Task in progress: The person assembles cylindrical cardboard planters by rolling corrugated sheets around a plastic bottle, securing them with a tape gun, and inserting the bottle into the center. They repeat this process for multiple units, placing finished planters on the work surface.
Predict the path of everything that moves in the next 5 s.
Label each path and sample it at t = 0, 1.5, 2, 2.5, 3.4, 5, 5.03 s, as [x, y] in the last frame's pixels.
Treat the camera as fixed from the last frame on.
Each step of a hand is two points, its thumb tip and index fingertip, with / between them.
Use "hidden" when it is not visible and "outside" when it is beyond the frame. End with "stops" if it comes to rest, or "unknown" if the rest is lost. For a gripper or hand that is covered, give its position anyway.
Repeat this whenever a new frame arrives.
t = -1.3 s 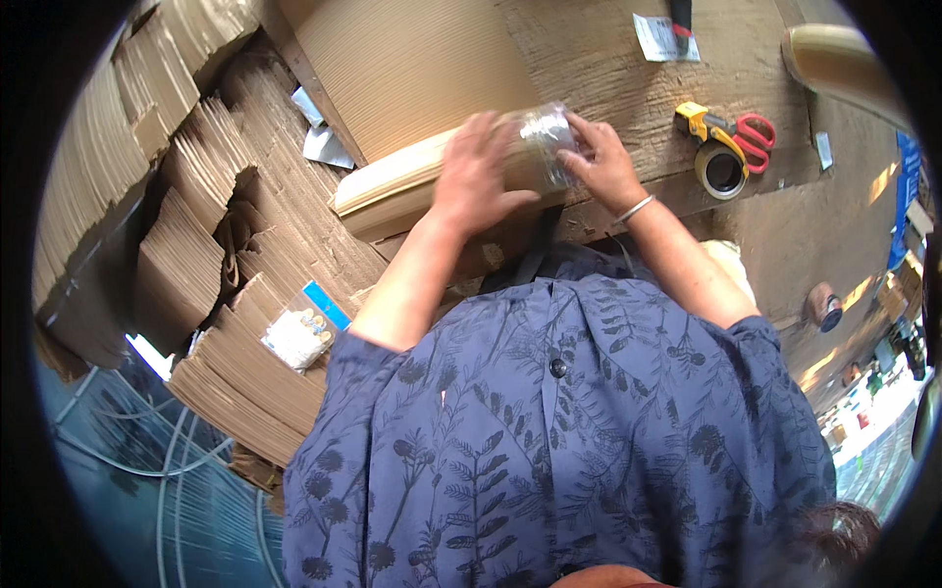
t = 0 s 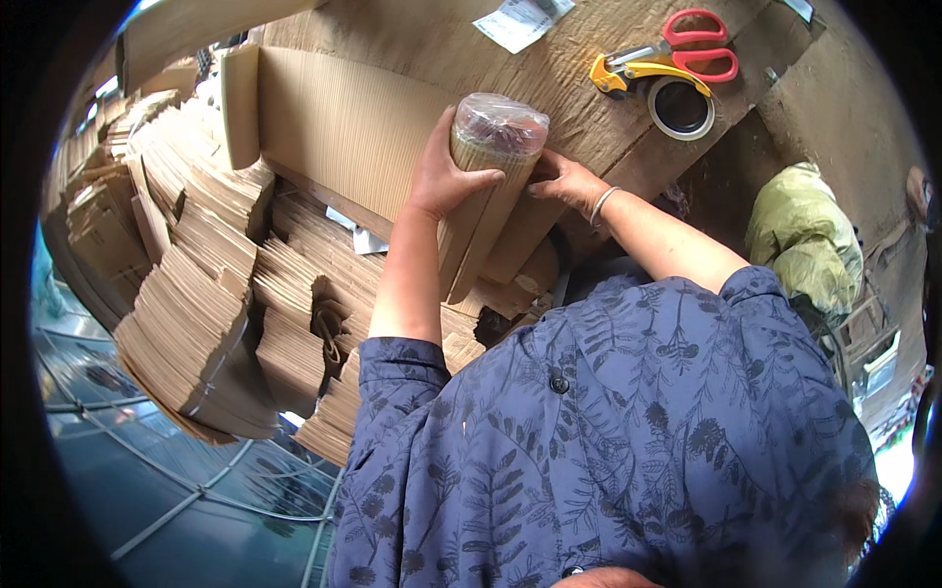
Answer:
corrugated cardboard roll around a plastic-wrapped bottle: [483, 198] [466, 190] [462, 164] [464, 170] [482, 174] [454, 177] [501, 99]
left hand: [499, 178]/[451, 109] [532, 169]/[475, 102] [493, 123]/[455, 107] [476, 253]/[453, 251] [495, 257]/[481, 251] [446, 274]/[428, 267] [441, 273]/[414, 263]
right hand: [530, 191]/[515, 155] [557, 140]/[555, 121] [544, 116]/[454, 71] [570, 83]/[462, 44] [589, 109]/[479, 60] [569, 78]/[454, 46] [569, 80]/[455, 47]

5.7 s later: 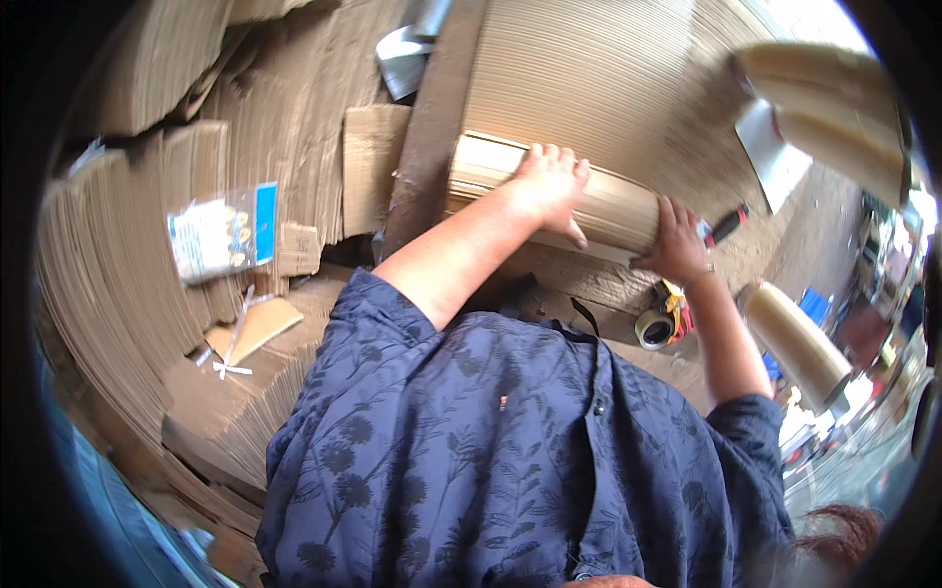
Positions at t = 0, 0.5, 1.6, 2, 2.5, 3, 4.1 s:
corrugated cardboard roll around a plastic-wrapped bottle: [559, 194] [575, 177] [584, 123] [568, 170] [571, 173] [570, 160] [531, 169]
red and black utility knife: [726, 226] [726, 226] [726, 226] [726, 226] [726, 226] [726, 226] [527, 107]
left hand: [577, 242]/[582, 160] [595, 209]/[609, 143] [633, 157]/[632, 105] [598, 210]/[611, 147] [596, 211]/[612, 145] [590, 207]/[623, 134] [603, 237]/[625, 178]
right hand: [638, 264]/[662, 194] [634, 238]/[657, 185] [661, 159]/[679, 104] [635, 227]/[663, 182] [627, 244]/[644, 168] [690, 209]/[695, 173] [527, 120]/[492, 96]

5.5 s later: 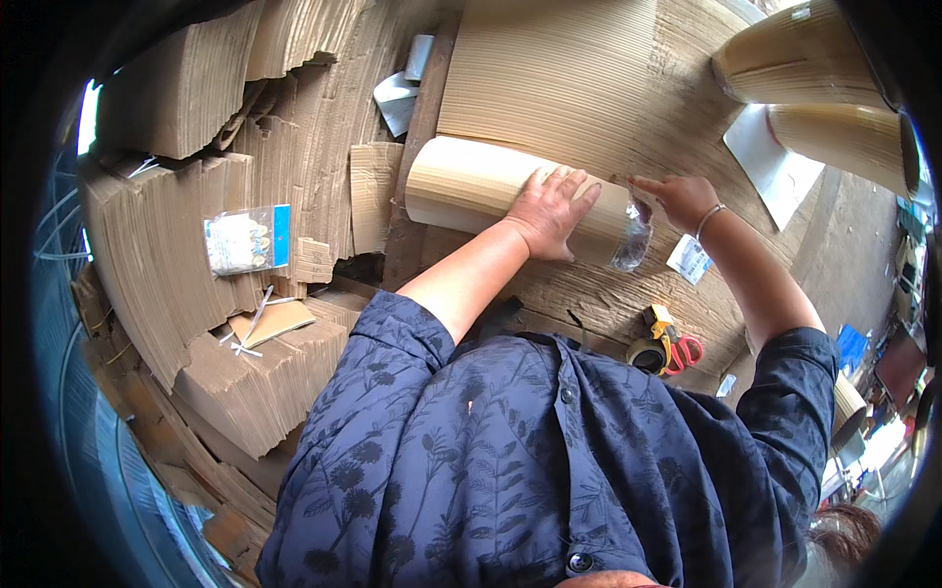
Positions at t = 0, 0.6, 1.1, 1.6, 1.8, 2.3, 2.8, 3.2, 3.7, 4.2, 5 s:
corrugated cardboard roll around a plastic-wrapped bottle: [527, 203] [527, 204] [528, 212] [523, 224] [514, 241] [519, 252] [518, 256] [531, 264] [523, 261] [511, 256] [512, 257]
corrugated cardboard sheet: [548, 71] [536, 65] [531, 54] stops
red and black utility knife: [655, 188] [688, 205] stops
yellow tape gun: [652, 340] [652, 340] [652, 340] [652, 340] [652, 340] [652, 340] [652, 340] [657, 344] [650, 344] [622, 301] [609, 293]
left hand: [569, 257]/[596, 186] [568, 260]/[593, 193] [586, 240]/[589, 192] [605, 200]/[602, 192] [596, 224]/[593, 217] [572, 267]/[583, 224] [562, 277]/[577, 240] [564, 280]/[579, 241] [568, 281]/[584, 244] [582, 289]/[599, 259] [588, 289]/[605, 279]
right hand: [667, 200]/[633, 180] [599, 123]/[627, 114] [598, 271]/[611, 192] [597, 281]/[603, 226] [597, 280]/[594, 241] [593, 282]/[610, 249] [582, 270]/[622, 245] [663, 343]/[676, 329] [648, 350]/[655, 335] [629, 299]/[661, 257] [613, 296]/[642, 245]

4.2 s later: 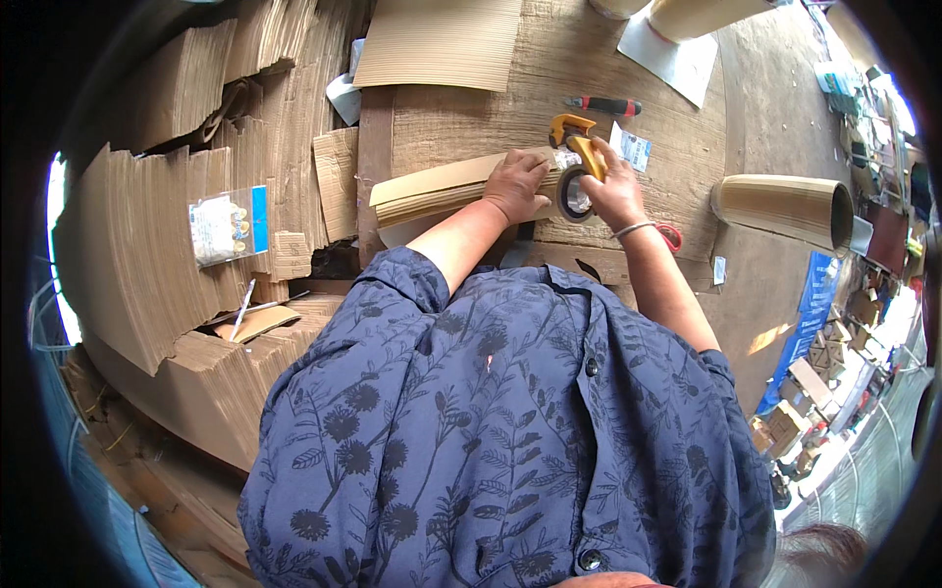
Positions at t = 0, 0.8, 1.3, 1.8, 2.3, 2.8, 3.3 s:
corrugated cardboard roll around a plastic-wrapped bottle: [471, 188] [472, 190] [475, 189] [490, 184] [496, 193] [480, 159] [479, 144]
yellow tape gun: [575, 166] [565, 171] [581, 219] [570, 219] [572, 248] [556, 140] [567, 186]
left hand: [544, 200]/[549, 165] [549, 195]/[560, 180] [544, 205]/[554, 165] [538, 190]/[544, 143] [533, 191]/[538, 141] [516, 150]/[511, 89] [507, 137]/[502, 85]
right hand: [585, 179]/[599, 139] [570, 182]/[580, 140] [587, 236]/[600, 188] [567, 252]/[582, 208] [567, 282]/[579, 243] [547, 178]/[561, 136] [565, 220]/[567, 183]

